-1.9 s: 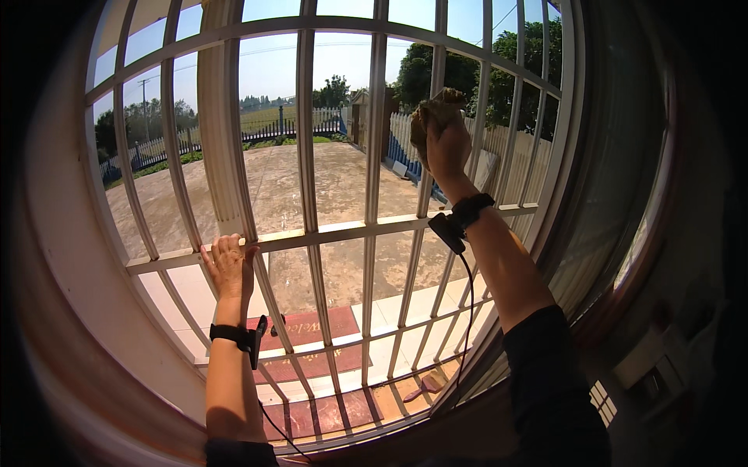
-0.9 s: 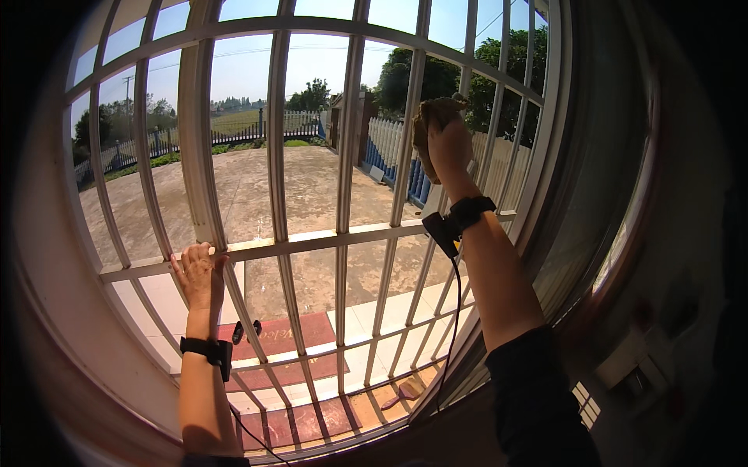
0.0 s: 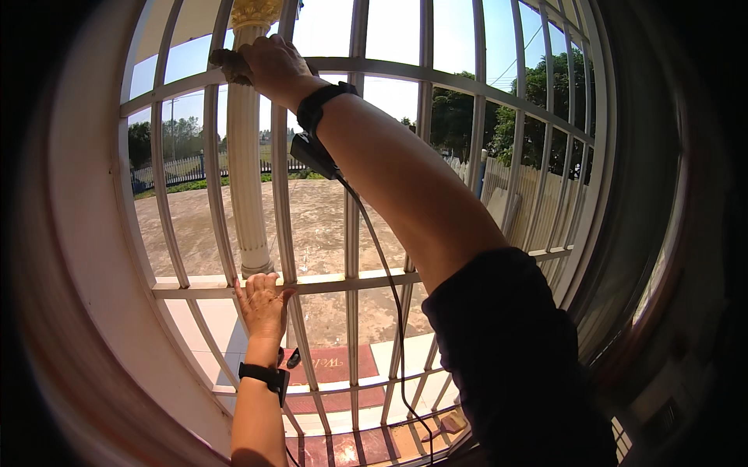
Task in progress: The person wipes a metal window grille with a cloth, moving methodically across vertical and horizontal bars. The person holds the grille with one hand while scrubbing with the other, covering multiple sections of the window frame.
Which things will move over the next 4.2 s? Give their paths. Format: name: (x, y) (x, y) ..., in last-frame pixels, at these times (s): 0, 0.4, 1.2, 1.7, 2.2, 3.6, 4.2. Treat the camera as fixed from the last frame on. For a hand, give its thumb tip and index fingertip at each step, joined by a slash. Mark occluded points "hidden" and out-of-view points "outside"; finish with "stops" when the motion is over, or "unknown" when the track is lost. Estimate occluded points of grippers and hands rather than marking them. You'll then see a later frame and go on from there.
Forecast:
olive-green cleaning cloth: (234, 65) (505, 109) (351, 241) (350, 263) (312, 284) (307, 172) (292, 238)
left hand: (295, 289)/(274, 277) (292, 289)/(275, 274) (280, 282)/(265, 259) (222, 279)/(213, 266) stops
right hand: (255, 72)/(253, 60) (498, 97)/(501, 96) (336, 248)/(357, 244) (348, 263)/(352, 257) (322, 281)/(318, 276) (298, 174)/(304, 163) (280, 254)/(303, 245)

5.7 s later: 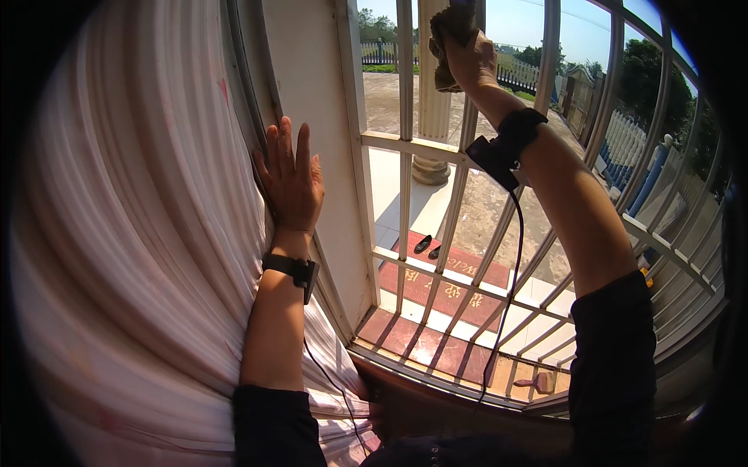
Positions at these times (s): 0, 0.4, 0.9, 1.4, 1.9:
olive-green cleaning cloth: (450, 37) (402, 61) (415, 151) (358, 127) (400, 158)
left hand: (315, 158)/(309, 124) (281, 168)/(279, 134) (284, 164)/(279, 135) (282, 164)/(283, 139) (283, 163)/(283, 140)
right hand: (436, 34)/(453, 39) (389, 47)/(413, 47) (434, 153)/(435, 148) (384, 139)/(384, 132) (399, 170)/(384, 153)

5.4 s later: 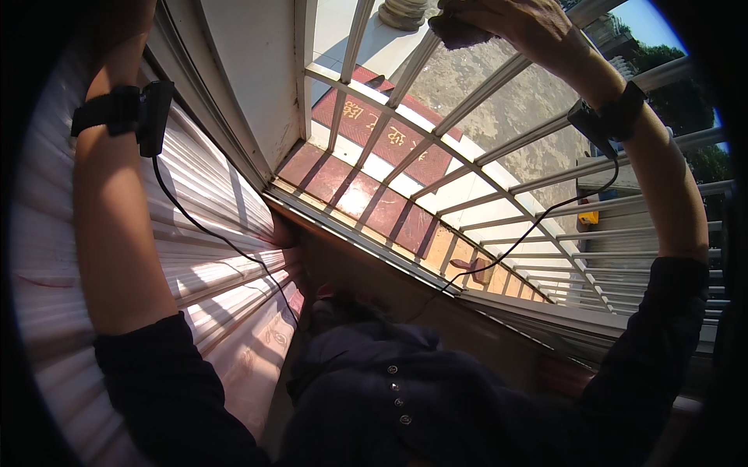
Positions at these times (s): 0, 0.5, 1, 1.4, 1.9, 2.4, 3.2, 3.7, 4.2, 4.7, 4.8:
olive-green cleaning cloth: (458, 29) (452, 109) (444, 133) (445, 138) (579, 102) (460, 167) (488, 168) (524, 209) (500, 218) (536, 223) (492, 230)
right hand: (481, 37)/(473, 28) (447, 127)/(445, 121) (440, 156)/(436, 149) (453, 148)/(449, 136) (565, 123)/(572, 106) (464, 181)/(464, 169) (489, 179)/(489, 178) (517, 220)/(522, 203) (507, 236)/(508, 221) (517, 232)/(526, 220) (502, 241)/(502, 227)

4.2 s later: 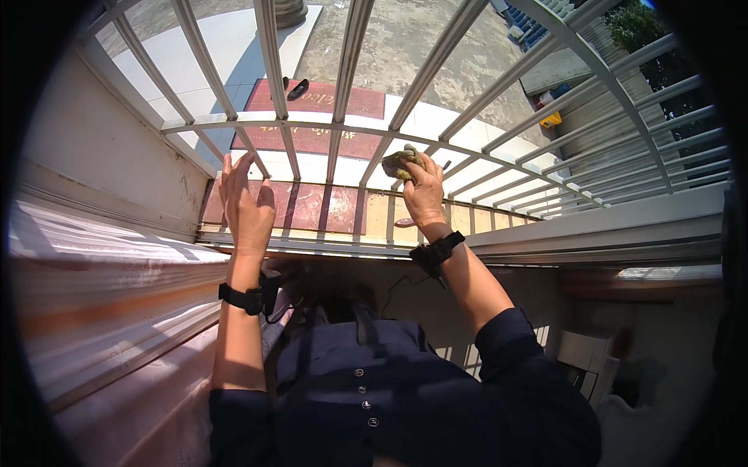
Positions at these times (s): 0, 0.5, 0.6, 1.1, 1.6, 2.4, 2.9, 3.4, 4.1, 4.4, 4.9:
olive-green cleaning cloth: (402, 162) (452, 147) (403, 177) (422, 137) (466, 160) (407, 180) (415, 190) (382, 191) (379, 183) (360, 185) (353, 183)
left hand: (260, 186)/(251, 156) (271, 193)/(260, 164) (288, 189)/(279, 160) (288, 203)/(282, 175) (301, 208)/(294, 179) (325, 242)/(320, 222) (324, 253)/(317, 233) (331, 250)/(324, 231) (324, 246)/(316, 227) (325, 243)/(317, 223) (313, 249)/(303, 231)
right hand: (420, 177)/(413, 161) (435, 167)/(438, 149) (421, 183)/(414, 169) (425, 170)/(426, 151) (455, 174)/(464, 159) (404, 173)/(418, 170) (412, 199)/(419, 185) (385, 199)/(387, 191) (375, 195)/(377, 184) (359, 191)/(358, 185) (362, 194)/(360, 188)

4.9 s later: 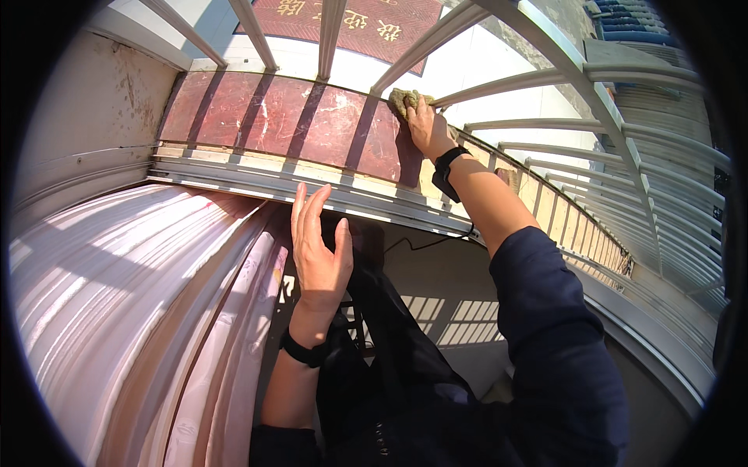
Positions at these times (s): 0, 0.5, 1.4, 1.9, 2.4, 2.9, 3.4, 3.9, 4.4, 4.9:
olive-green cleaning cloth: (406, 102) (420, 94) (350, 76) (294, 65) (328, 35) (243, 64) (218, 87) (228, 72) (205, 69) (267, 84)
pale pink curtain: (152, 309) (152, 309) (152, 309) (152, 309) (152, 309) (95, 314) (90, 309) (89, 306) (90, 309) (90, 321)
left hand: (339, 222)/(326, 187) (282, 210)/(254, 178) (187, 226)/(165, 208) (191, 221)/(170, 202) (184, 224)/(161, 206) (177, 226)/(152, 208) (163, 230)/(139, 219) (161, 241)/(133, 230) (166, 250)/(136, 240) (165, 255)/(137, 246)
right hand: (416, 120)/(414, 111) (417, 114)/(419, 110) (345, 90)/(351, 86) (293, 80)/(294, 75) (312, 58)/(314, 49) (245, 80)/(249, 71) (226, 89)/(230, 86) (233, 83)/(239, 81) (217, 82)/(220, 78) (271, 96)/(270, 89)

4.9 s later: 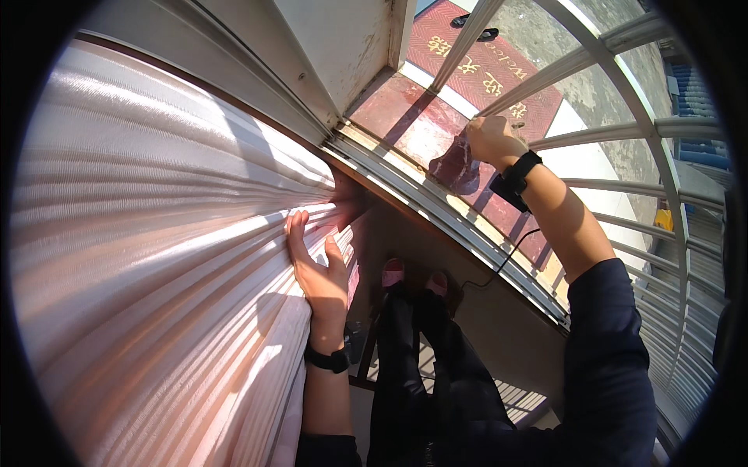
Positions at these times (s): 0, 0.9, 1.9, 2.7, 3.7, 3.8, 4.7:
olive-green cleaning cloth: (470, 131) (521, 217) (349, 125) (483, 233) (559, 297) (565, 298) (395, 168)
pale pink curtain: (164, 257) (149, 284) (134, 255) (206, 309) (215, 351) (217, 348) (142, 332)
left hand: (327, 240)/(296, 213) (362, 247)/(344, 215) (340, 217)/(321, 192) (366, 250)/(326, 222) (338, 288)/(273, 286) (337, 290)/(272, 287) (307, 256)/(241, 232)
right hand: (472, 144)/(468, 136) (527, 219)/(533, 198) (361, 136)/(350, 121) (495, 244)/(482, 229) (560, 300)/(557, 293) (566, 297)/(567, 292) (407, 167)/(402, 138)

